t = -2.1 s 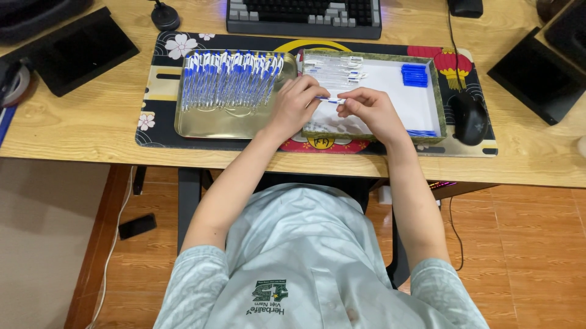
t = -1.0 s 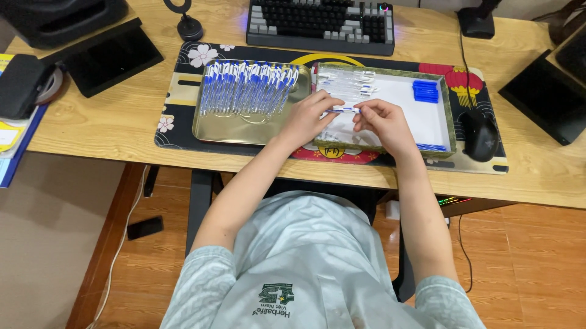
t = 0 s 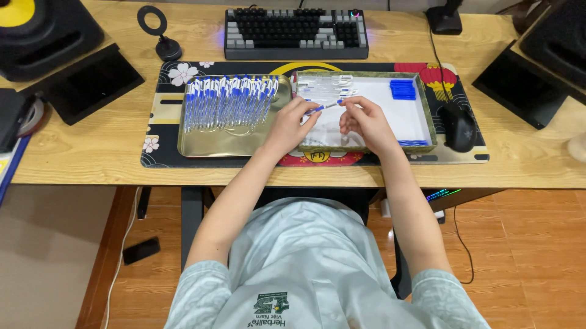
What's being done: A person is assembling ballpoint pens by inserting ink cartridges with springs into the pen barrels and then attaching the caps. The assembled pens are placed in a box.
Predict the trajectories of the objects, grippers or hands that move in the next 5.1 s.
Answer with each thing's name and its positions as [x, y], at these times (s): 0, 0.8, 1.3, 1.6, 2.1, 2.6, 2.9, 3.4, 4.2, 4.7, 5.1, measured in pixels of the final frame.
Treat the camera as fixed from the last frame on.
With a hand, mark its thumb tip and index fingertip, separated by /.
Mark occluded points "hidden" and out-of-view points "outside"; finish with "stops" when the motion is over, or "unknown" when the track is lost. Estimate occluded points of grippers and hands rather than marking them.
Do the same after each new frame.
blue and white ballpoint pen: [319, 109] [259, 84] hidden hidden hidden hidden hidden hidden hidden hidden hidden
clear pen barrel with white clip: hidden hidden hidden hidden hidden hidden hidden hidden hidden [314, 103] [297, 95]
left hand: [318, 113]/[319, 107] [254, 93]/[258, 81] [275, 100]/[277, 102] [273, 97]/[276, 99] [279, 97]/[277, 96] [297, 82]/[297, 81] [301, 91]/[301, 90] [299, 91]/[300, 90] [299, 92]/[299, 93] [296, 91]/[298, 91] [304, 101]/[297, 107]
right hand: [348, 104]/[340, 103] [342, 107]/[335, 107] [343, 107]/[336, 104] [343, 106]/[336, 104] [345, 107]/[337, 106] [344, 90]/[341, 80] [339, 90]/[339, 81] [341, 84]/[341, 80] [320, 110]/[322, 88] [326, 104]/[333, 103] [309, 103]/[313, 103]

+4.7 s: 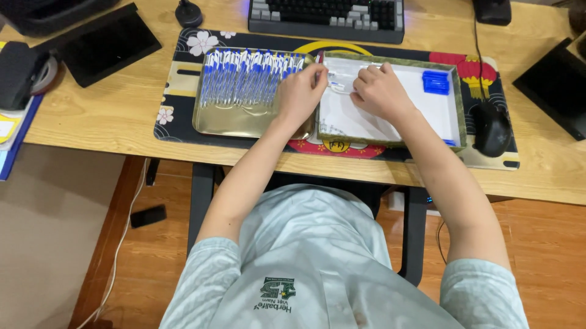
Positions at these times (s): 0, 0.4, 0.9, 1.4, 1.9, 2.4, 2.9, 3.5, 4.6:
clear pen barrel with white clip: [341, 88] [328, 78] [324, 81] [335, 82] [337, 91] [341, 91] [343, 93] [337, 80] [340, 86]
small metal spring: hidden hidden hidden [334, 127] [371, 81] [367, 85] [365, 84] hidden hidden
left hand: [326, 73]/[328, 74] [335, 86]/[326, 91] [329, 86]/[331, 69] [335, 90]/[340, 89] [343, 96]/[344, 83] [343, 99]/[349, 82] [346, 99]/[352, 76] [341, 88]/[342, 76] [343, 93]/[345, 84]
right hand: [354, 90]/[361, 89] [338, 88]/[343, 88] [334, 135]/[328, 131] [337, 127]/[335, 129] [372, 81]/[372, 84] [370, 86]/[369, 87] [368, 83]/[367, 85] [346, 118]/[344, 112] [421, 146]/[417, 144]

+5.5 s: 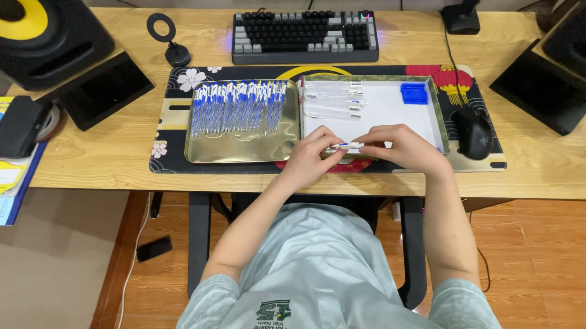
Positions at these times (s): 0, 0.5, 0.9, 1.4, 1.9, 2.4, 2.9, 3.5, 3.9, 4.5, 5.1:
clear pen barrel with white clip: [337, 147] [334, 142] [326, 125] [326, 126] [325, 123] [318, 118] stops
blue ink cartridge: [366, 145] [364, 132] [378, 109] [373, 112] [353, 117] hidden hidden hidden hidden hidden hidden
blue pen cap: hidden hidden hidden hidden hidden [408, 100] [414, 114] [405, 110] [382, 103] [353, 105] [351, 108]
left hand: [344, 152]/[344, 145] [345, 145]/[345, 134] [333, 129]/[329, 121] [335, 129]/[332, 122] [334, 125]/[331, 119] [328, 120]/[323, 114] [330, 122]/[326, 118] [333, 125]/[330, 119] [329, 123]/[326, 117] stops
right hand: [363, 150]/[354, 145] [363, 134]/[359, 131] [387, 108]/[382, 100] [385, 109]/[382, 100] [352, 118]/[349, 108] [408, 101]/[409, 95] [419, 112]/[417, 110] [409, 110]/[410, 110] [378, 107]/[378, 99] [356, 104]/[350, 102] [349, 107]/[347, 107]

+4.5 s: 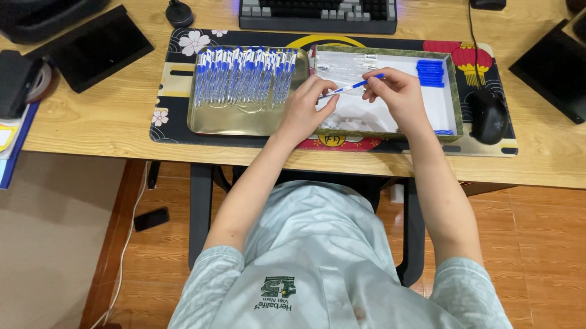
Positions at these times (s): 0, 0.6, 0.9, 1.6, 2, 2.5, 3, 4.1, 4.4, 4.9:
clear pen barrel with white clip: [331, 93] [333, 94] [335, 95] [333, 95] [337, 95] [339, 95] [340, 101] [261, 52] hidden hidden
blue pen cap: [367, 80] [365, 83] [366, 86] [360, 87] [356, 90] hidden hidden hidden hidden hidden
left hand: [338, 97]/[337, 89] [336, 97]/[337, 91] [335, 97]/[337, 92] [334, 96]/[337, 91] [336, 97]/[337, 93] [337, 97]/[338, 93] [341, 102]/[340, 97] [266, 62]/[269, 58] [273, 63]/[274, 70] [298, 71]/[301, 73]
right hand: [371, 79]/[365, 76] [363, 82]/[360, 82] [358, 87]/[355, 85] [366, 88]/[366, 84] [360, 92]/[359, 89] [367, 90]/[355, 84] [357, 96]/[350, 94] [366, 87]/[354, 94] stops

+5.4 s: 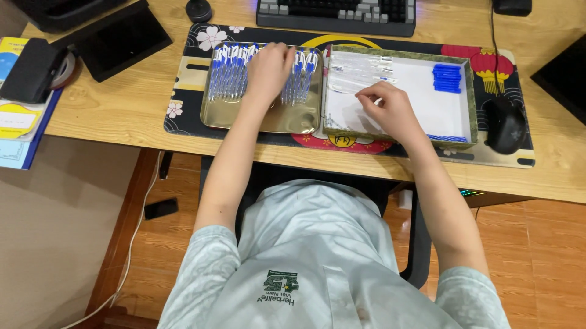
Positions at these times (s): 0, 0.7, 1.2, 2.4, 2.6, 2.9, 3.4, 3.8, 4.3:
clear pen barrel with white clip: [353, 91] [347, 91] [348, 92] [332, 91] stops
left hand: [293, 51]/[289, 64] [244, 49]/[239, 68] [284, 53]/[278, 67] [334, 101]/[326, 95] stops
right hand: [362, 97]/[356, 98] [360, 97]/[362, 93] [366, 97]/[364, 96] [334, 128]/[332, 116] [331, 126]/[331, 115] [332, 122]/[331, 115] [337, 126]/[335, 116] [341, 126]/[341, 118] [344, 118]/[346, 110]

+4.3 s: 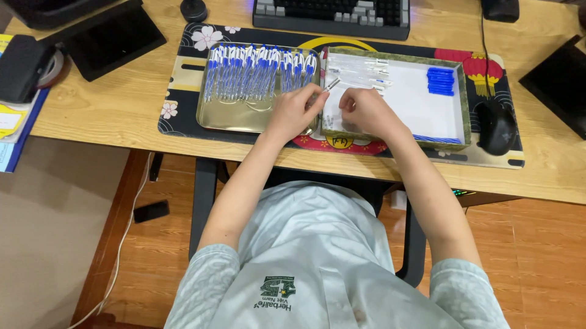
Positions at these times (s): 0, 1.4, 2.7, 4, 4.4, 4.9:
clear pen barrel with white clip: [327, 89] [329, 92] [331, 107] [325, 97] [327, 99] [328, 101]
blue ink cartridge: hidden hidden hidden [429, 143] [432, 141] [423, 114]
small metal spring: [342, 109] [351, 127] [354, 104] hidden hidden hidden
left hand: [328, 98]/[323, 98] [328, 102]/[325, 103] [335, 111]/[333, 105] [331, 102]/[327, 96] [333, 104]/[329, 98] [332, 107]/[329, 100]
right hand: [340, 117]/[342, 109] [353, 130]/[354, 127] [358, 104]/[356, 95] [424, 144]/[419, 141] [423, 141]/[420, 140] [419, 117]/[417, 116]

